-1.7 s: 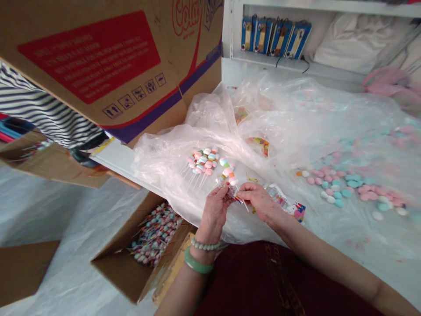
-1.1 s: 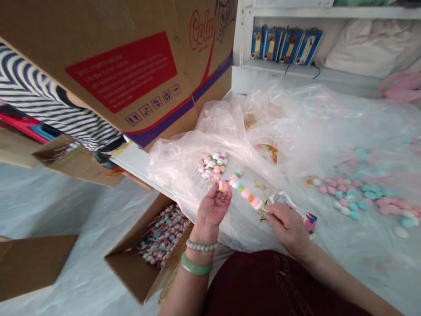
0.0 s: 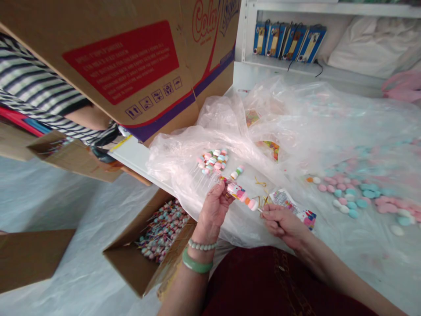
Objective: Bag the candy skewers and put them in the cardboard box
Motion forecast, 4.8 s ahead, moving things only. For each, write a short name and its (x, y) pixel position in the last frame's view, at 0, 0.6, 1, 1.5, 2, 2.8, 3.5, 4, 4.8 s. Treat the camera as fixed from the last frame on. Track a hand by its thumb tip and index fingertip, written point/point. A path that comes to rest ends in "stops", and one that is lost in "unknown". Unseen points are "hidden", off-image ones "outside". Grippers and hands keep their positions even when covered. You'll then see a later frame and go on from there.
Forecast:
pastel marshmallow candy skewer: (242, 197) (237, 191) (234, 187) (234, 184) (231, 188) (256, 182) (239, 177) (246, 178) (240, 176)
clear printed candy bag: (232, 188) (237, 191) (238, 190) (236, 186) (231, 188) (256, 182) (239, 177) (246, 178) (240, 176)
gold twist tie: hidden hidden hidden hidden hidden hidden (260, 183) (252, 196) (250, 195)
left hand: (224, 182)/(227, 183) (238, 185)/(241, 185) (243, 185)/(246, 189) (256, 195)/(255, 192) unknown
right hand: (263, 215)/(266, 217) (252, 211)/(255, 213) (254, 204)/(256, 212) (258, 202)/(248, 199) (246, 201)/(242, 202) (251, 184)/(253, 184) (262, 184)/(259, 188) (256, 190)/(255, 195) (262, 190)/(260, 191)

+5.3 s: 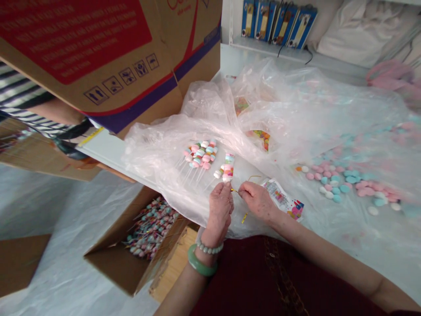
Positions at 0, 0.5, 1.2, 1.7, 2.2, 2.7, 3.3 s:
pastel marshmallow candy skewer: (228, 169) (245, 177) (244, 173) (243, 173) (268, 192) (250, 179) (247, 175)
clear printed candy bag: (228, 169) (245, 177) (244, 173) (243, 173) (268, 192) (250, 179) (247, 175)
gold twist tie: (236, 190) (242, 187) (241, 188) (241, 189) (255, 209) (246, 194) (242, 192)
left hand: (231, 182)/(228, 193) (244, 190)/(242, 196) (242, 187)/(239, 197) (243, 185)/(241, 196) (254, 204)/(250, 214) (247, 190)/(244, 200) (242, 188)/(240, 200)
right hand: (242, 191)/(241, 198) (245, 185)/(240, 180) (243, 190)/(233, 189) (244, 187)/(246, 184) (249, 192)/(244, 195) stops

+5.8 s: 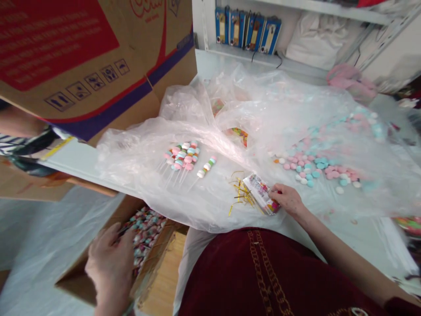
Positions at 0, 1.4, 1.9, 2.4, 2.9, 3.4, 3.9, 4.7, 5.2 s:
pastel marshmallow candy skewer: (207, 167) (207, 167) (220, 177) (217, 177) (218, 178) (214, 187) (212, 179) (210, 185) (207, 180)
clear printed candy bag: (262, 192) (180, 198) (192, 179) (197, 171) (200, 176) (197, 181) (207, 175) (204, 180) (208, 181)
left hand: (132, 228)/(130, 230) (177, 189)/(177, 191) (185, 179)/(185, 179) (189, 174)/(191, 174) (194, 175)/(196, 176) (192, 174)/(201, 175) (210, 176)/(215, 178) (201, 173)/(207, 174) (214, 178)/(217, 178)
right hand: (272, 194)/(272, 198) (209, 192)/(209, 195) (239, 188)/(242, 195) (243, 190)/(241, 197) (240, 189)/(241, 196) (235, 196)/(235, 201) (229, 199)/(230, 205) (228, 201)/(231, 202) (225, 195)/(228, 199)

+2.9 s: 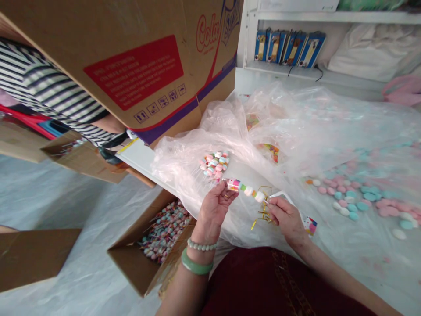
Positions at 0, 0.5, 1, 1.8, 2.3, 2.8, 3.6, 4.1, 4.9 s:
pastel marshmallow candy skewer: (247, 190) (241, 197) (240, 189) (238, 195) (236, 190) (230, 184) (238, 183) (233, 187) (229, 185)
clear printed candy bag: (230, 184) (227, 189) (237, 184) (233, 189) (238, 190) (232, 185) (240, 185) (238, 190) (232, 188)
left hand: (225, 183)/(227, 184) (224, 182)/(231, 184) (240, 187)/(244, 188) (231, 182)/(236, 184) (244, 190)/(245, 189) (244, 188)/(244, 188) (252, 199)/(251, 198) (255, 201)/(252, 209) (244, 190)/(248, 195)
right hand: (269, 205)/(268, 212) (262, 211)/(261, 216) (256, 213)/(256, 219) (255, 215)/(257, 217) (252, 208)/(255, 213) (256, 207)/(255, 214) (260, 204)/(254, 192) (258, 206)/(254, 191) (254, 209)/(245, 208)

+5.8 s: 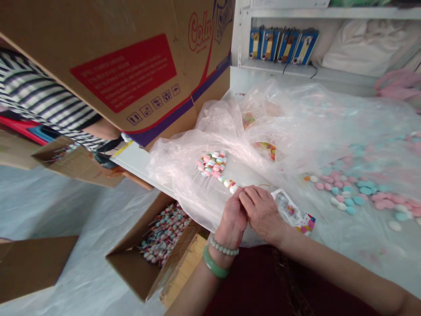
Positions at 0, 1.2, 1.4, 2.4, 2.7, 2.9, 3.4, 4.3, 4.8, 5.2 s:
pastel marshmallow candy skewer: (228, 183) (236, 176) (237, 178) (247, 180) (248, 181) (252, 179) (268, 235) (231, 216) (188, 235) hidden
clear printed candy bag: (228, 183) (236, 176) (237, 178) (247, 180) (248, 181) (252, 179) (268, 235) (231, 216) (188, 235) hidden
clear printed candy bag: hidden hidden hidden hidden hidden hidden hidden hidden (280, 200) (288, 211)
left hand: (243, 188)/(247, 189) (233, 190)/(233, 196) (235, 192)/(234, 198) (246, 192)/(242, 202) (245, 192)/(246, 202) (249, 192)/(248, 202) (249, 221)/(242, 226) (233, 209)/(244, 214) (182, 242)/(184, 234) unknown
right hand: (246, 204)/(240, 200) (265, 182)/(261, 185) (265, 183)/(261, 187) (247, 196)/(240, 187) (249, 196)/(252, 183) (250, 197)/(248, 194) (253, 228)/(252, 233) (241, 204)/(248, 210) (278, 208)/(280, 215) (298, 208)/(296, 211)

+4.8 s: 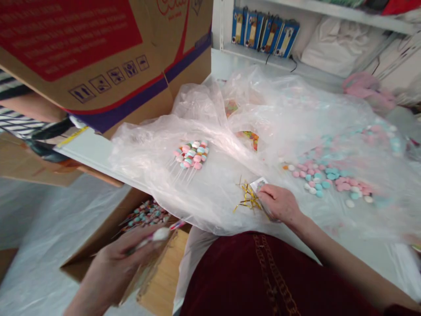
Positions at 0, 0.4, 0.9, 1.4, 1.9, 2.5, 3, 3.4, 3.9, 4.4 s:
pastel marshmallow candy skewer: hidden hidden hidden hidden (199, 155) (223, 163) (203, 167) (216, 163) (219, 181) (217, 186)
clear printed candy bag: (261, 189) (269, 199) (246, 197) (205, 195) (172, 199) (200, 195) (203, 184) (197, 178) (195, 178) (201, 182)
right hand: (259, 196)/(261, 203) (277, 195)/(275, 198) (247, 196)/(252, 198) (211, 189)/(216, 196) (198, 171)/(196, 176) (235, 178)/(238, 181) (217, 190)/(218, 194) (235, 182)/(239, 190) (245, 193)/(244, 198) (240, 196)/(240, 202)

